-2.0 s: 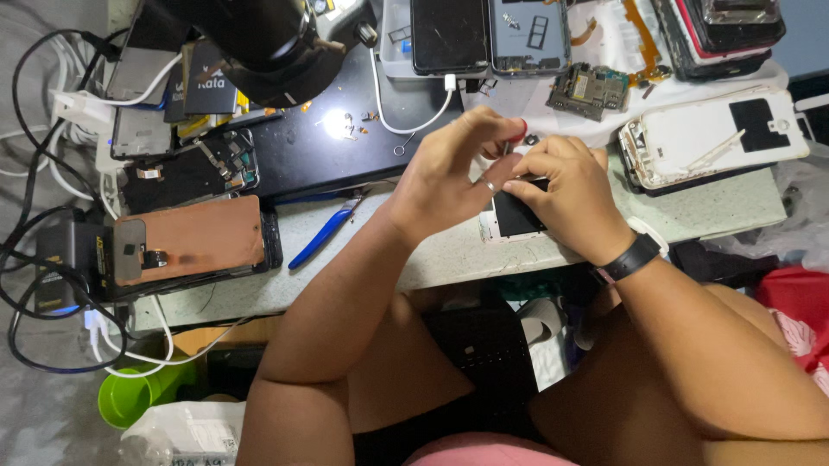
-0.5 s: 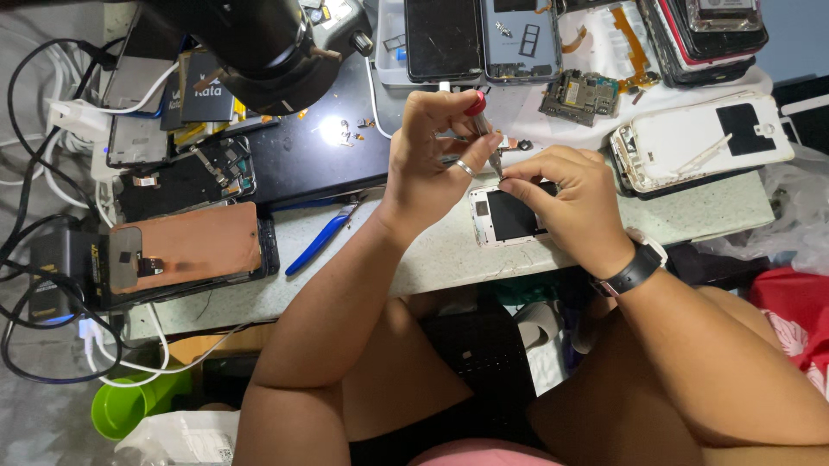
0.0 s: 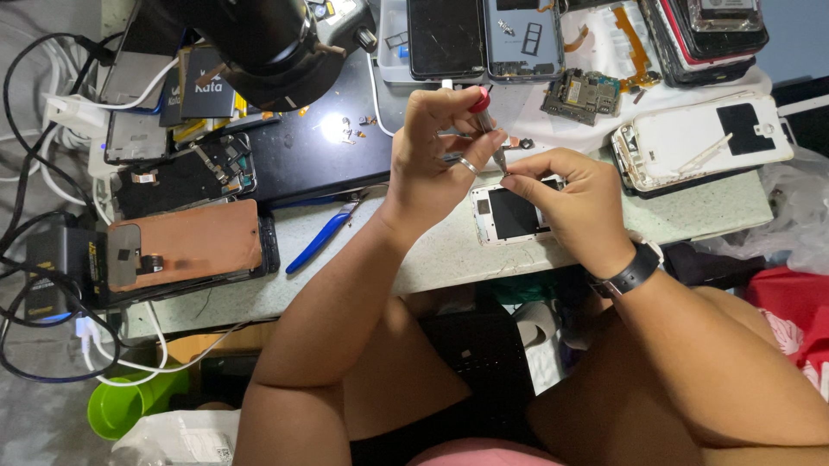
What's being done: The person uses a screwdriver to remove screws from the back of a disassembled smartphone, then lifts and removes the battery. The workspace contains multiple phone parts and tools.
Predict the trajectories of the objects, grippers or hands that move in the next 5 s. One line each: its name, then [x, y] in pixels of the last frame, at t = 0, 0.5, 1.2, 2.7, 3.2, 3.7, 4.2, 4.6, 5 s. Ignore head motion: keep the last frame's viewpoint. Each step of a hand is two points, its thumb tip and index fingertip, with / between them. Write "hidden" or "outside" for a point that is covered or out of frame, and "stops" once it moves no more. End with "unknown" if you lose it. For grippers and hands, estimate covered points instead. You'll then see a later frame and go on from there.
silver precision screwdriver with red cap: [492, 136] [486, 141] [492, 149] [508, 157] [507, 157] [505, 157] [506, 153] [503, 161] [510, 157]
opened white smartphone with black battery bay: [538, 211] [543, 212] [544, 212] [551, 211] stops
left hand: [501, 136]/[476, 96] [497, 147]/[481, 103] [500, 158]/[494, 122] [508, 169]/[506, 140] [513, 173]/[510, 141] [518, 174]/[512, 136] [513, 167]/[513, 128] [518, 178]/[511, 137] [511, 175]/[520, 137]
right hand: [510, 183]/[513, 171] [503, 212]/[505, 183] [504, 215]/[505, 191] [494, 209]/[504, 187] [494, 209]/[502, 189] [493, 208]/[498, 187] [493, 208]/[500, 187] [494, 208]/[503, 185] [497, 203]/[509, 190]

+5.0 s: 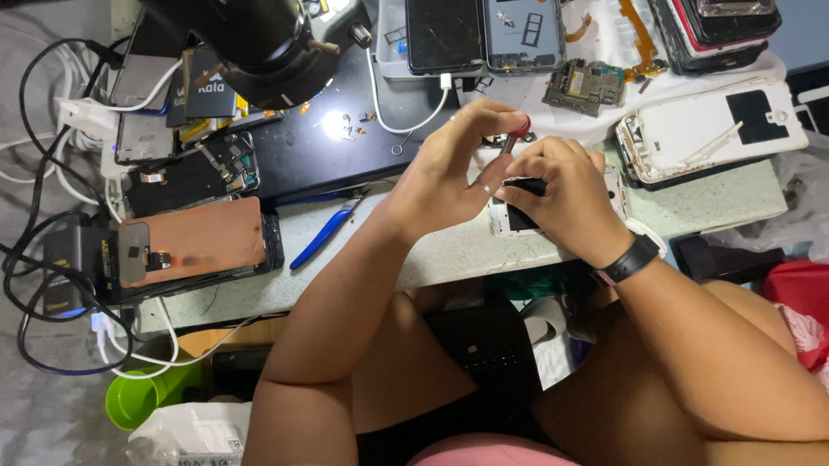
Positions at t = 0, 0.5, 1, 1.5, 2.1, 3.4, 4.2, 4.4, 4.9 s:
silver precision screwdriver with red cap: [508, 146] [506, 148] [487, 133] [485, 128] [493, 136] [490, 142] [495, 163] [497, 163] [498, 147]
left hand: [509, 165]/[516, 126] [512, 166]/[514, 119] [495, 133]/[475, 91] [492, 127]/[464, 86] [501, 149]/[489, 105] [495, 151]/[490, 113] [501, 166]/[503, 141] [501, 168]/[503, 145] [506, 159]/[502, 123]
right hand: [499, 195]/[510, 181] [502, 193]/[506, 175] [496, 192]/[502, 177] [512, 177]/[512, 164] [493, 212]/[496, 181] [499, 230]/[499, 175] [496, 243]/[511, 151] [496, 243]/[512, 151] [500, 240]/[505, 169]

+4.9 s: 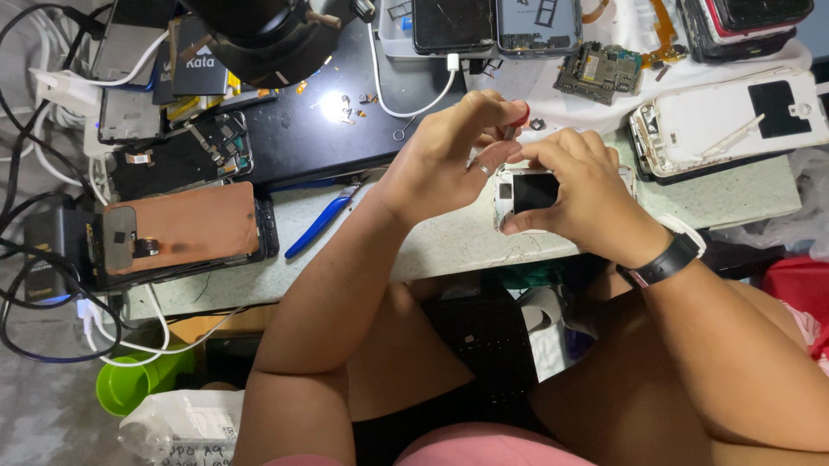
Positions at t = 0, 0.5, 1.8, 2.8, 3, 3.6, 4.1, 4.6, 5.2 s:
silver precision screwdriver with red cap: [509, 136] [513, 142] [512, 144] [520, 141] [519, 137] [519, 138] [501, 127] [492, 115] [488, 113]
left hand: [517, 149]/[515, 111] [529, 160]/[517, 124] [533, 156]/[524, 117] [531, 159]/[527, 121] [524, 152]/[534, 107] [521, 154]/[529, 111] [521, 134]/[499, 82] [502, 113]/[464, 67] [496, 110]/[460, 63]
right hand: [506, 234]/[514, 160] [504, 234]/[509, 166] [523, 174]/[522, 158] [522, 172]/[521, 165] [523, 173]/[521, 166] [521, 172]/[521, 167] [519, 178]/[513, 168] [517, 168]/[524, 163] [521, 165]/[512, 151]

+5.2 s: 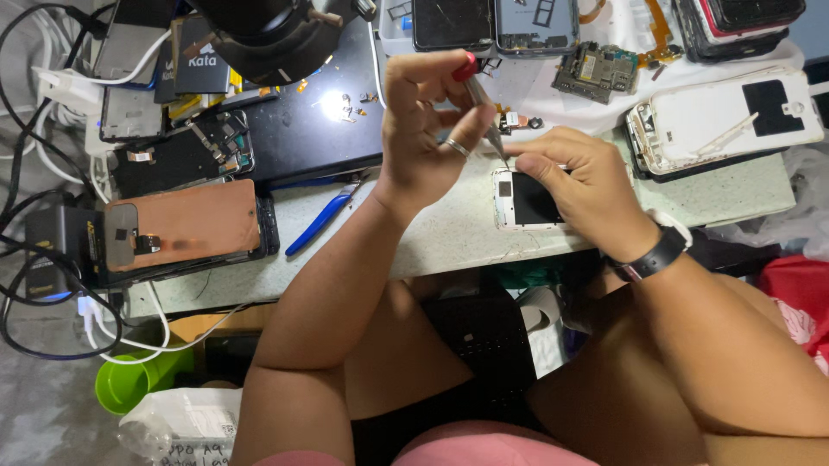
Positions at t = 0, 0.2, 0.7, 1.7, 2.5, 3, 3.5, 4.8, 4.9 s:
silver precision screwdriver with red cap: [486, 111] [466, 101] [469, 100] [469, 104] stops
left hand: [494, 108]/[459, 61] [476, 93]/[434, 53] [477, 98]/[440, 54] [475, 97]/[441, 55] [478, 95]/[443, 53] [478, 95]/[443, 54] [475, 93]/[441, 54] [478, 98]/[446, 58] [479, 99]/[447, 60]
right hand: [518, 163]/[509, 150] [506, 201]/[510, 187] [501, 195]/[511, 192] [504, 201]/[513, 201] [500, 200]/[507, 199] [509, 194]/[511, 199] [505, 197]/[511, 197] [504, 192]/[509, 188] [507, 192]/[510, 190]

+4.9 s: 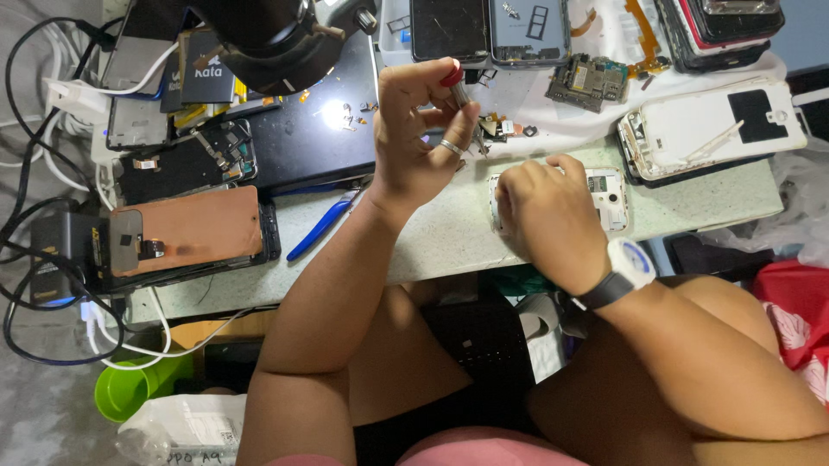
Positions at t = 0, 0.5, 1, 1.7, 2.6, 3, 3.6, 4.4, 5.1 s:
silver precision screwdriver with red cap: [468, 113] [468, 110] [464, 111] [499, 135] [511, 150] [511, 152] [512, 150] [515, 156] [513, 157]
opened white smartphone with black battery bay: [557, 201] [558, 202] [558, 203] [553, 184] [551, 179] stops
left hand: [476, 104]/[445, 67] [475, 105]/[445, 66] [473, 104]/[442, 67] [508, 143]/[493, 98] [521, 164]/[523, 126] [519, 162]/[523, 126] [524, 165]/[524, 128] [517, 163]/[514, 137] [520, 166]/[519, 137]
right hand: [503, 195]/[506, 193] [516, 188]/[522, 184] [537, 209]/[539, 214] [527, 223]/[533, 195] [497, 249]/[485, 225] [483, 284]/[462, 266] [531, 299]/[525, 294] [504, 198]/[521, 140] [507, 194]/[523, 138]

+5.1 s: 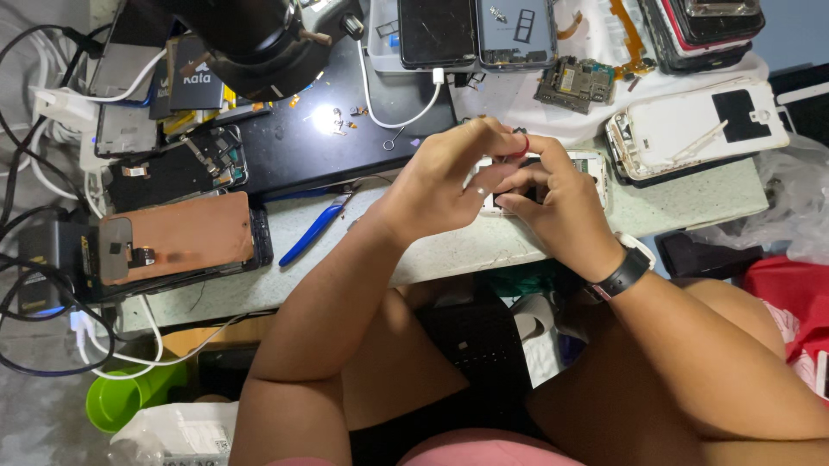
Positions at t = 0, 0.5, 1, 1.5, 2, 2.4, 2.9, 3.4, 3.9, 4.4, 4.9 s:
silver precision screwdriver with red cap: [506, 164] [506, 163] [504, 165] [500, 164] [502, 168] [500, 161] [498, 154] [496, 152] [497, 154] [494, 152] [495, 160]
left hand: [514, 173]/[512, 145] [515, 175]/[516, 144] [518, 179]/[507, 145] [521, 177]/[510, 143] [525, 179]/[516, 145] [513, 173]/[508, 136] [512, 162]/[495, 126] [504, 151]/[484, 110] [507, 150]/[487, 109] [501, 147]/[481, 106] [508, 167]/[494, 133]
right hand: [503, 200]/[517, 145] [503, 196]/[517, 145] [504, 191]/[515, 138] [500, 193]/[513, 145] [500, 193]/[511, 150] [503, 196]/[512, 148] [500, 199]/[510, 148] [515, 180]/[525, 139] [514, 185]/[518, 148] [514, 191]/[516, 152] [510, 224]/[512, 196]

